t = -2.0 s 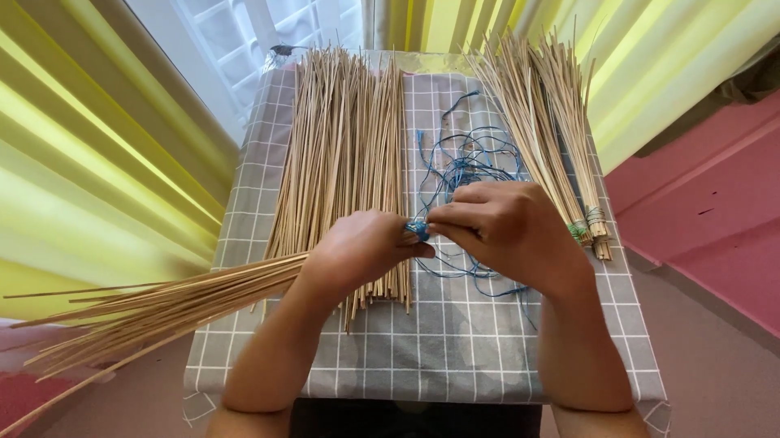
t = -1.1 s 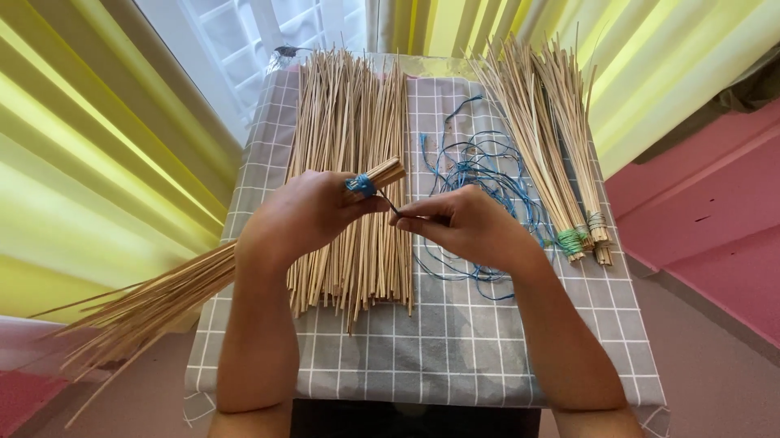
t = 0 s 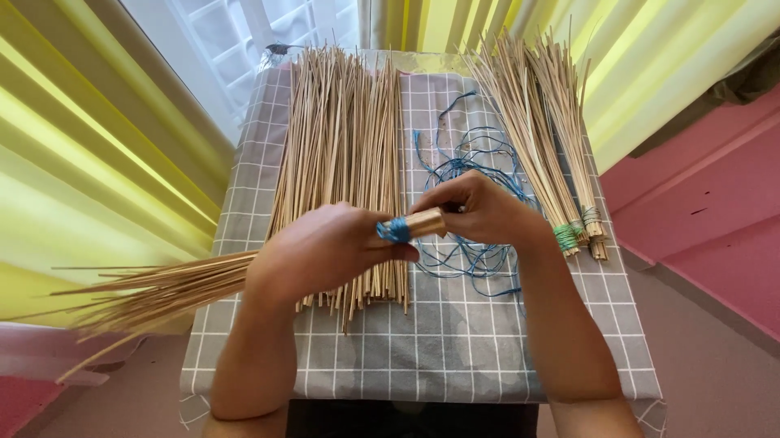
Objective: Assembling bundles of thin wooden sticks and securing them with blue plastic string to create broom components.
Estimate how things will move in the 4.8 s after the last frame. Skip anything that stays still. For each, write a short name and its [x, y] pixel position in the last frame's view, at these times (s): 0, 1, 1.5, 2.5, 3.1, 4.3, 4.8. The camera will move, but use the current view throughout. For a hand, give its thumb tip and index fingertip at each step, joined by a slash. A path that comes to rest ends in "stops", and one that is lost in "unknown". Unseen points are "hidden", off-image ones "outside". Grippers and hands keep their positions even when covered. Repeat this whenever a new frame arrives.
bundle of thin wooden sticks: [229, 273] [244, 276] [218, 275] [214, 265] [258, 285] [250, 284] [230, 273]
blue plastic string: [396, 230] [414, 243] [374, 194] [365, 188] [431, 242] [421, 226] [402, 232]
left hand: [411, 254]/[393, 249] [426, 266]/[410, 247] [388, 214]/[361, 223] [378, 212]/[347, 225] [431, 262]/[412, 261] [423, 245]/[403, 254] [411, 253]/[389, 250]
right hand: [422, 221]/[408, 220] [423, 218]/[414, 218] [418, 232]/[409, 229] [402, 218]/[397, 217] [445, 203]/[431, 206] [439, 205]/[436, 209] [426, 209]/[419, 215]

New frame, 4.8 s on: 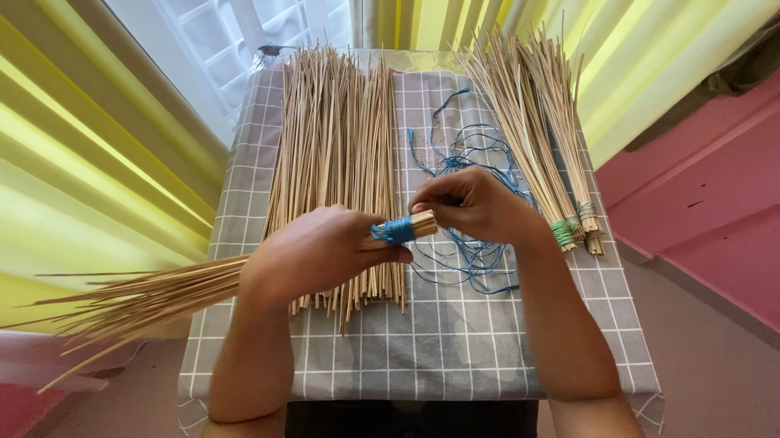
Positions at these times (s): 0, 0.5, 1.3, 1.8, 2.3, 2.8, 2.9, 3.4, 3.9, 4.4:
bundle of thin wooden sticks: [223, 277] [211, 284] [256, 305] [193, 286] [228, 287] [251, 304] [250, 305] [204, 286] [206, 281] [214, 287]
blue plastic string: [396, 231] [359, 190] [436, 269] [361, 203] [388, 206] [425, 246] [427, 246] [376, 217] [369, 192] [380, 205]
left hand: [404, 252]/[384, 250] [375, 213]/[342, 229] [430, 298]/[418, 280] [369, 231]/[349, 227] [395, 231]/[372, 240] [430, 270]/[397, 271] [427, 274]/[401, 271] [384, 244]/[368, 234] [379, 219]/[356, 230] [390, 228]/[369, 235]
right hand: [419, 208]/[412, 214] [424, 236]/[417, 238] [436, 203]/[434, 197] [402, 228]/[389, 223] [428, 234]/[433, 222] [433, 218]/[425, 219] [431, 215]/[430, 208] [408, 213]/[398, 219] [415, 226]/[399, 209] [423, 249]/[398, 245]

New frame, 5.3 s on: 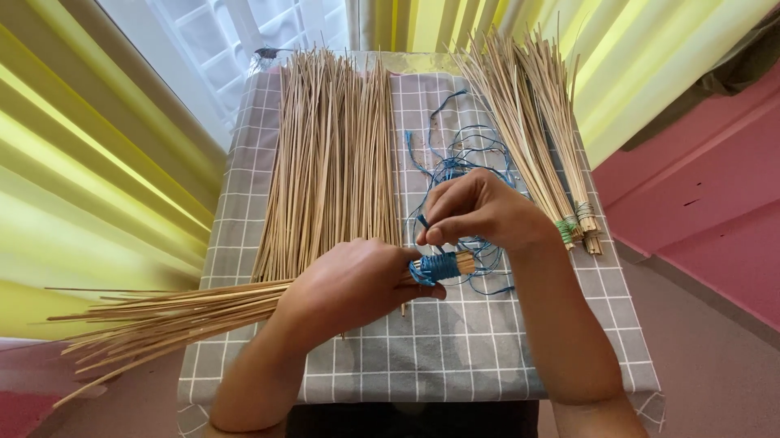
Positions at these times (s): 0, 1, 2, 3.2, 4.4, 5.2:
bundle of thin wooden sticks: [252, 302] [253, 299] [259, 300] [287, 295] [266, 280] [261, 280]
blue plastic string: [436, 265] [428, 242] [417, 212] [431, 194] [399, 147] [390, 145]
left hand: [430, 297]/[420, 276] [416, 265]/[409, 249] [417, 236]/[393, 226] [436, 207]/[421, 204] [396, 165]/[382, 162] [390, 160]/[376, 160]
right hand: [429, 237]/[420, 231] [429, 209]/[420, 208] [419, 175]/[415, 175] [434, 162]/[431, 169] [462, 146]/[447, 157] [435, 170]/[416, 171]

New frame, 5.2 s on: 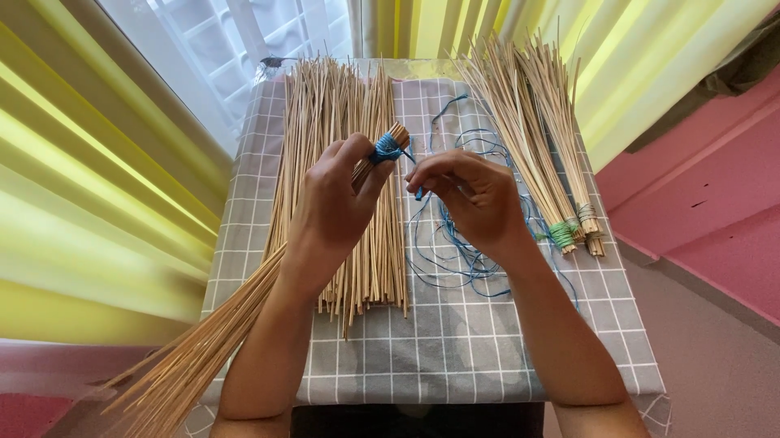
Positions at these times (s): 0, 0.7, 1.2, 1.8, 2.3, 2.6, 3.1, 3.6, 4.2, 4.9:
bundle of thin wooden sticks: [263, 280] [266, 282] [266, 282] [262, 283] [269, 280] [268, 277] [279, 278] [292, 290] stops
blue plastic string: [388, 148] [392, 152] [393, 151] [387, 148] [401, 155] [396, 151] [412, 156] [434, 182] [433, 181] [437, 194]
left hand: [388, 163]/[375, 163] [395, 168]/[382, 167] [400, 167]/[383, 167] [391, 164]/[378, 163] [402, 171]/[388, 172] [396, 166]/[382, 166] [410, 173]/[406, 169] [441, 196]/[433, 195] [423, 177]/[426, 181] [430, 185]/[436, 187]
right hand: [431, 171]/[413, 173] [428, 181]/[409, 173] [426, 178]/[399, 167] [435, 167]/[406, 155] [430, 172]/[413, 163] [427, 174]/[415, 163] [426, 170]/[426, 157] [432, 167]/[427, 156] [437, 162]/[430, 154] [428, 176]/[417, 172]

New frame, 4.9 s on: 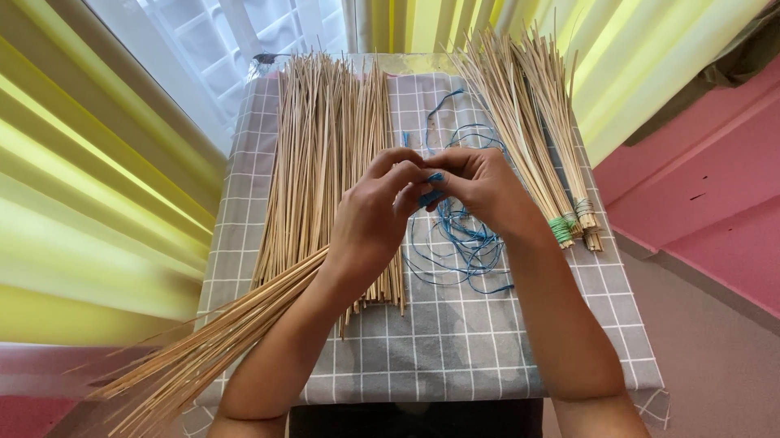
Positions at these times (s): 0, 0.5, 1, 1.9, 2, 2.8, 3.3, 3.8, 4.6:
bundle of thin wooden sticks: [288, 288] [284, 289] [284, 281] [280, 283] [281, 282] [281, 282] [276, 287] [273, 288] [268, 288]
blue plastic string: [431, 191] [434, 196] [424, 187] [418, 180] [418, 180] [416, 180] [410, 182] stops
left hand: [424, 182]/[431, 184] [428, 183]/[432, 187] [417, 176]/[410, 182] [405, 166]/[405, 170] [405, 167]/[406, 170] [403, 167]/[399, 171] [390, 164]/[387, 171] [396, 170]/[394, 172] [394, 181]/[393, 184]
right hand: [423, 173]/[411, 169] [430, 181]/[416, 178] [426, 168]/[413, 155] [424, 154]/[416, 149] [426, 155]/[417, 149] [420, 155]/[414, 153] [418, 158]/[406, 156] stops

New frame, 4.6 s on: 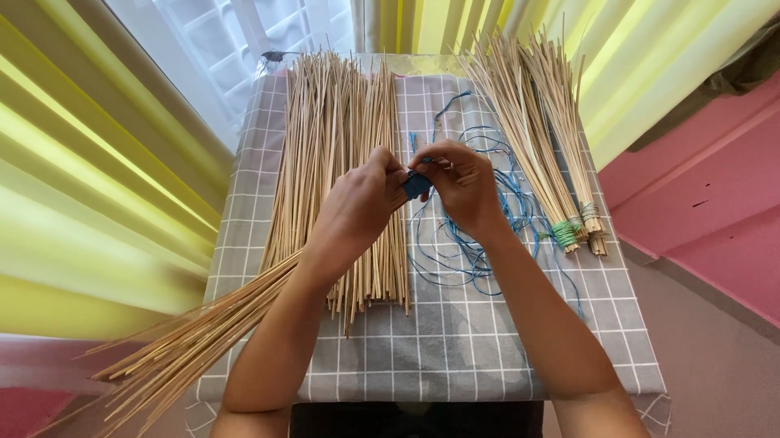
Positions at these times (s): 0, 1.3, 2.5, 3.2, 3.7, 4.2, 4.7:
bundle of thin wooden sticks: [275, 283] [283, 284] [286, 282] [286, 280] [286, 277] [290, 276] [297, 274]
blue plastic string: [416, 184] [422, 183] [425, 187] [428, 181] stops
left hand: [404, 180]/[402, 182] [408, 164]/[405, 174] [410, 160]/[407, 174] [419, 162]/[418, 167] [418, 168]/[420, 166] [417, 167]/[420, 166] [416, 168]/[417, 173]
right hand: [426, 161]/[414, 158] [426, 162]/[418, 156] [428, 171]/[419, 166] [431, 163]/[422, 158] [428, 158]/[423, 148] [432, 152]/[426, 145] [430, 147]/[426, 140]

